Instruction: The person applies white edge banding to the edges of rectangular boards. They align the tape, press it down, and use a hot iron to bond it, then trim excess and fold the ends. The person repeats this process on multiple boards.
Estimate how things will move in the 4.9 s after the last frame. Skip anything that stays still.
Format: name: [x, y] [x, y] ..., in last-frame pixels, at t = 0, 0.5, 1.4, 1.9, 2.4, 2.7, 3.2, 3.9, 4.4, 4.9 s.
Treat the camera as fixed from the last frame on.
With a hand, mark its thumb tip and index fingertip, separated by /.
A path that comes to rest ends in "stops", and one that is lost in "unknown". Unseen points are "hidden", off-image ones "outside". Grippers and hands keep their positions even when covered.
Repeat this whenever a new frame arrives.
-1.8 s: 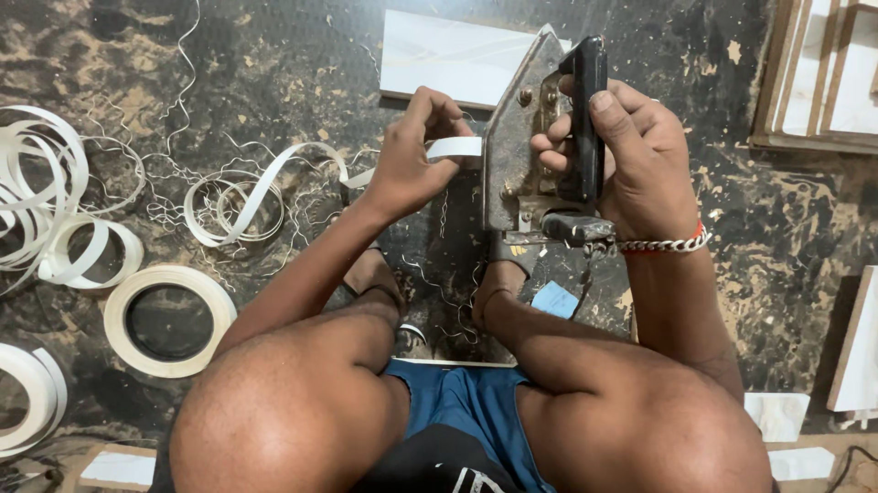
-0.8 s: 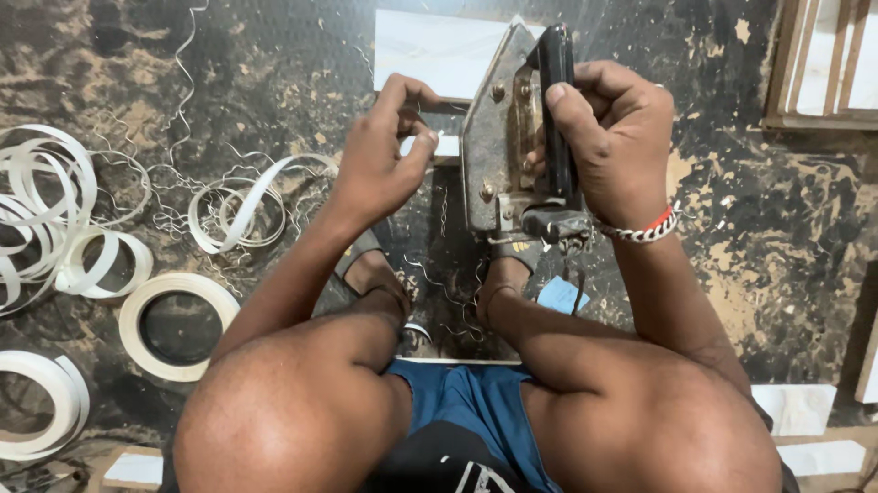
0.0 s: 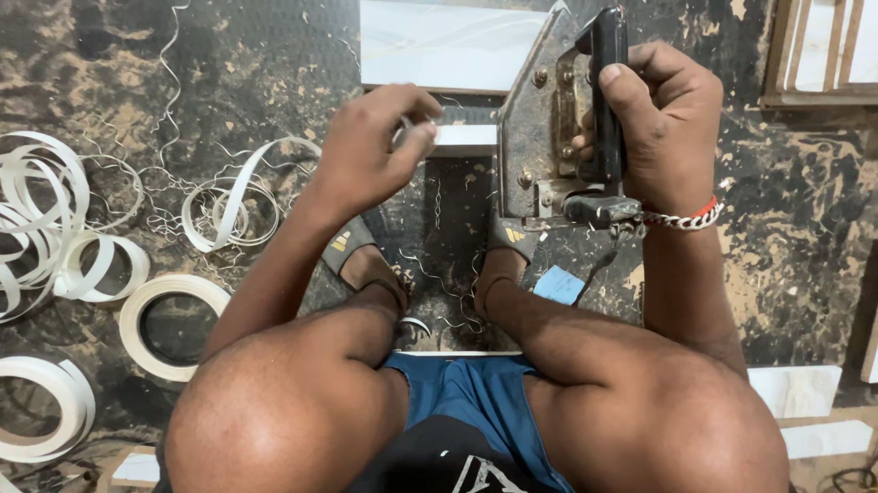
metal clothes iron with black handle: [560, 130] [562, 131] [655, 296] [699, 307] stops
rectangular laminated board: [460, 148] [466, 152] [431, 133] [482, 149] [492, 150] [492, 147] [490, 149] [505, 142] hidden hidden
long curled white edge banding strip: [272, 145] [284, 136] [365, 156] [314, 141] [291, 140] [291, 141] [296, 144] [288, 152] [289, 140] [294, 142]
left hand: [425, 128]/[431, 116] [434, 137]/[431, 136] [342, 138]/[342, 133] [423, 140]/[417, 146] [429, 152]/[435, 140] [426, 150]/[434, 136] [425, 147]/[433, 134] [536, 148]/[514, 116] [508, 149]/[510, 96] [520, 127]/[508, 64]
right hand: [612, 68]/[604, 82] [612, 75]/[600, 77] [694, 265]/[687, 291] [552, 169]/[578, 118] [545, 158]/[559, 129] [545, 152]/[560, 127] [624, 106]/[594, 10] [521, 102]/[513, 1] [462, 102]/[490, 34] [437, 129]/[477, 12]

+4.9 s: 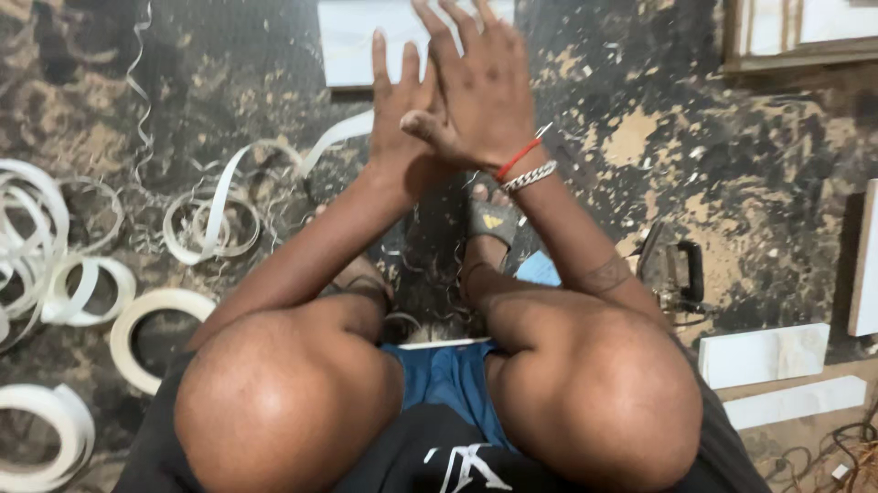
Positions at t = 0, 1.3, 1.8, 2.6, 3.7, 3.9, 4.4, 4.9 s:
rectangular laminated board: hidden [462, 126] [469, 121] [477, 122] [438, 131] [439, 132] [426, 139] [443, 129]
left hand: [484, 112]/[466, 51] [460, 143]/[450, 85] [460, 138]/[463, 62] [454, 130]/[469, 61] [410, 138]/[399, 122] [410, 139]/[401, 125] [422, 139]/[411, 120] [424, 137]/[412, 123]
right hand: [397, 119]/[426, 1] [470, 100]/[450, 2] [511, 105]/[506, 109] [514, 104]/[517, 114] [496, 113]/[508, 101] [499, 113]/[512, 102] [413, 83]/[442, 57] [330, 102]/[392, 69]

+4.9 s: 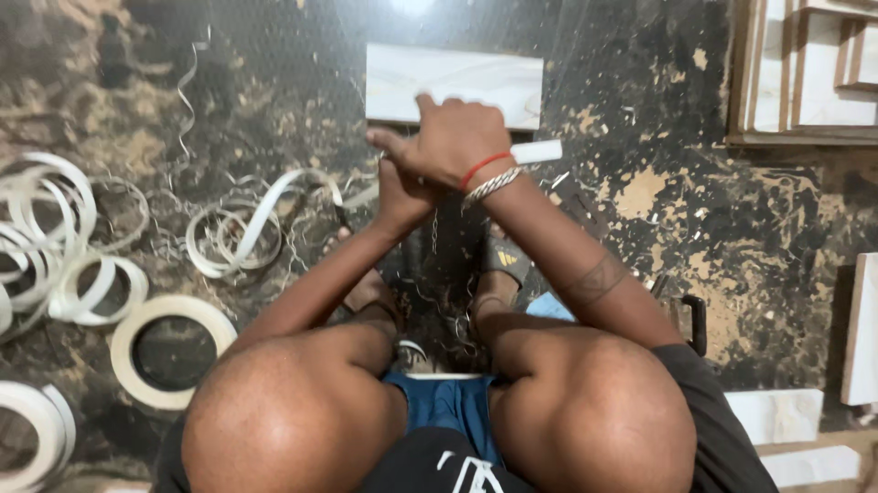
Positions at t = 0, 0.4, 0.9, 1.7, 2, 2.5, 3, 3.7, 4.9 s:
rectangular laminated board: [473, 167] [471, 168] [467, 172] [453, 186] [454, 190] [444, 186] [453, 187] [443, 185] [461, 183]
long curled white edge banding strip: [302, 174] [310, 175] [322, 176] [326, 174] [322, 171] [293, 156] [280, 160] [292, 132] [332, 152]
left hand: [455, 173]/[445, 159] [452, 173]/[437, 161] [447, 177]/[434, 175] [461, 191]/[455, 173] [439, 188]/[427, 175] [381, 186]/[381, 174] [367, 190]/[364, 174] [359, 186]/[359, 172] [466, 191]/[469, 174]
right hand: [377, 132]/[432, 108] [399, 128]/[448, 96] [548, 137]/[479, 86] [539, 190]/[537, 178] [548, 195]/[540, 182] [547, 189]/[551, 179] [557, 190]/[558, 175] [558, 190]/[565, 175] [539, 184]/[549, 181]

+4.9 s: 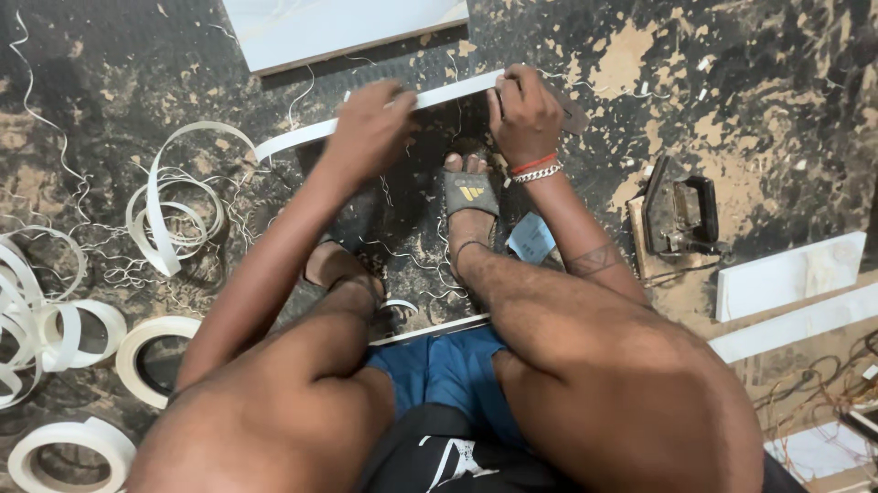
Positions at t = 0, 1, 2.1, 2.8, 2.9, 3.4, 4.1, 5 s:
metal clothes iron with black handle: [679, 212] [671, 206] [523, 86] [445, 99] [447, 95] [485, 79] [338, 133] [516, 75]
rectangular laminated board: [398, 118] [383, 123] [375, 128] [372, 124] [377, 122] [382, 120] [329, 137] [371, 124]
long curled white edge banding strip: [233, 131] [273, 152] [254, 156] [250, 158] [250, 158] [248, 158] [186, 139] [195, 138]
left hand: [408, 125]/[405, 104] [454, 107]/[460, 87] [458, 105]/[460, 97] [383, 126]/[378, 121] [381, 125]/[377, 121] [385, 124]/[377, 123] [305, 143]/[302, 147] [307, 146]/[297, 149]
right hand: [491, 91]/[502, 83] [678, 151]/[703, 165] [564, 33]/[544, 43] [477, 47]/[462, 50] [480, 45]/[466, 47] [544, 19]/[524, 23] [375, 74]/[362, 78] [593, 4]/[570, 10]

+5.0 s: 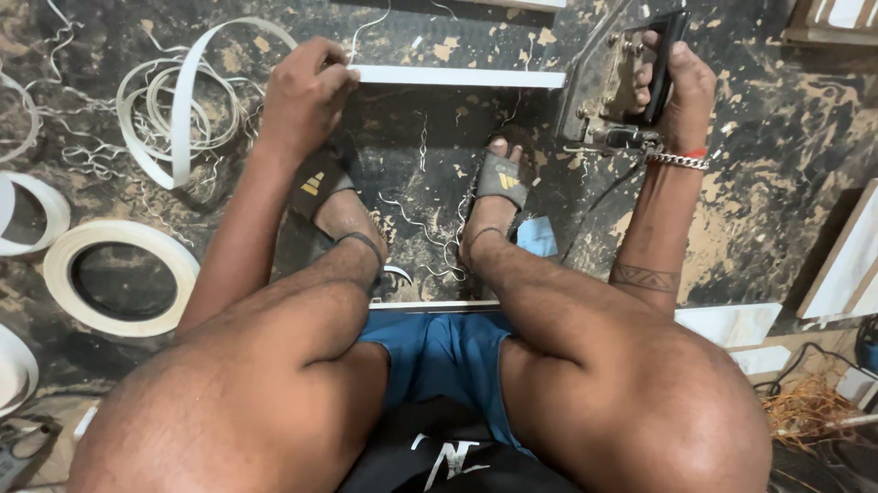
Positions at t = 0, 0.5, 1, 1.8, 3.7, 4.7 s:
metal clothes iron with black handle: [613, 82] [495, 78] [388, 80] [345, 88] [360, 87] [542, 76]
rectangular laminated board: [456, 81] [426, 81] [428, 76] [424, 77] [451, 80] [437, 79]
long curled white edge banding strip: [268, 27] [262, 30] [187, 74] [177, 98] [223, 62] [223, 57]
left hand: [355, 80]/[344, 79] [349, 75]/[340, 73] [348, 82]/[345, 72] [319, 75]/[321, 59] unknown
right hand: [679, 40]/[651, 38] [547, 28]/[525, 27] [437, 25]/[421, 27] [396, 18]/[388, 29] [382, 18]/[379, 34] [587, 18]/[561, 27]

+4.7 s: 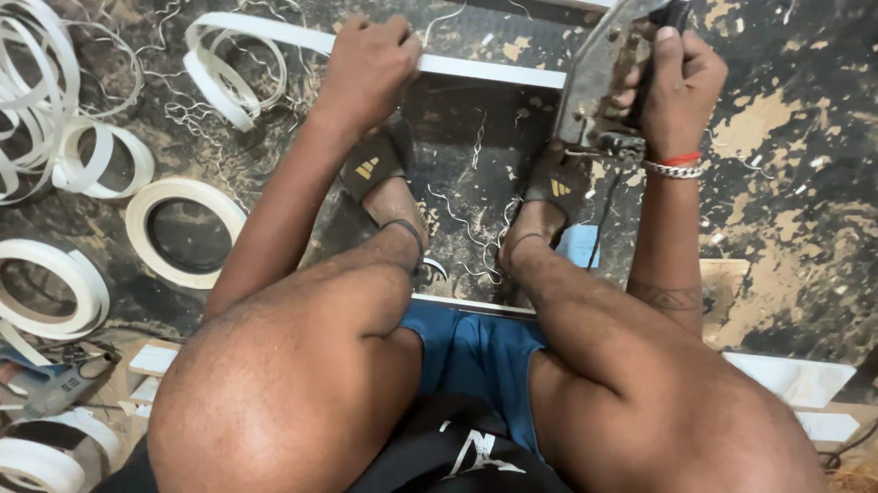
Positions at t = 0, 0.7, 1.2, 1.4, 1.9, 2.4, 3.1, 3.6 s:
metal clothes iron with black handle: [610, 82] [720, 161] [716, 282] [729, 288] stops
long curled white edge banding strip: [302, 37] [345, 56] [419, 59] [418, 56] [398, 56] [325, 46] stops
left hand: [413, 63]/[406, 60] [416, 73]/[426, 56] [548, 78]/[556, 72] [548, 80]/[555, 75] [482, 67]/[480, 61] [412, 68]/[409, 67] [407, 66]/[403, 61] [401, 65]/[403, 56]
right hand: [670, 28]/[640, 36] [749, 137]/[710, 149] [747, 246]/[727, 274] [749, 223]/[746, 246] [602, 98]/[611, 85] [617, 104]/[624, 91] [615, 105]/[641, 90] [604, 38]/[607, 47]

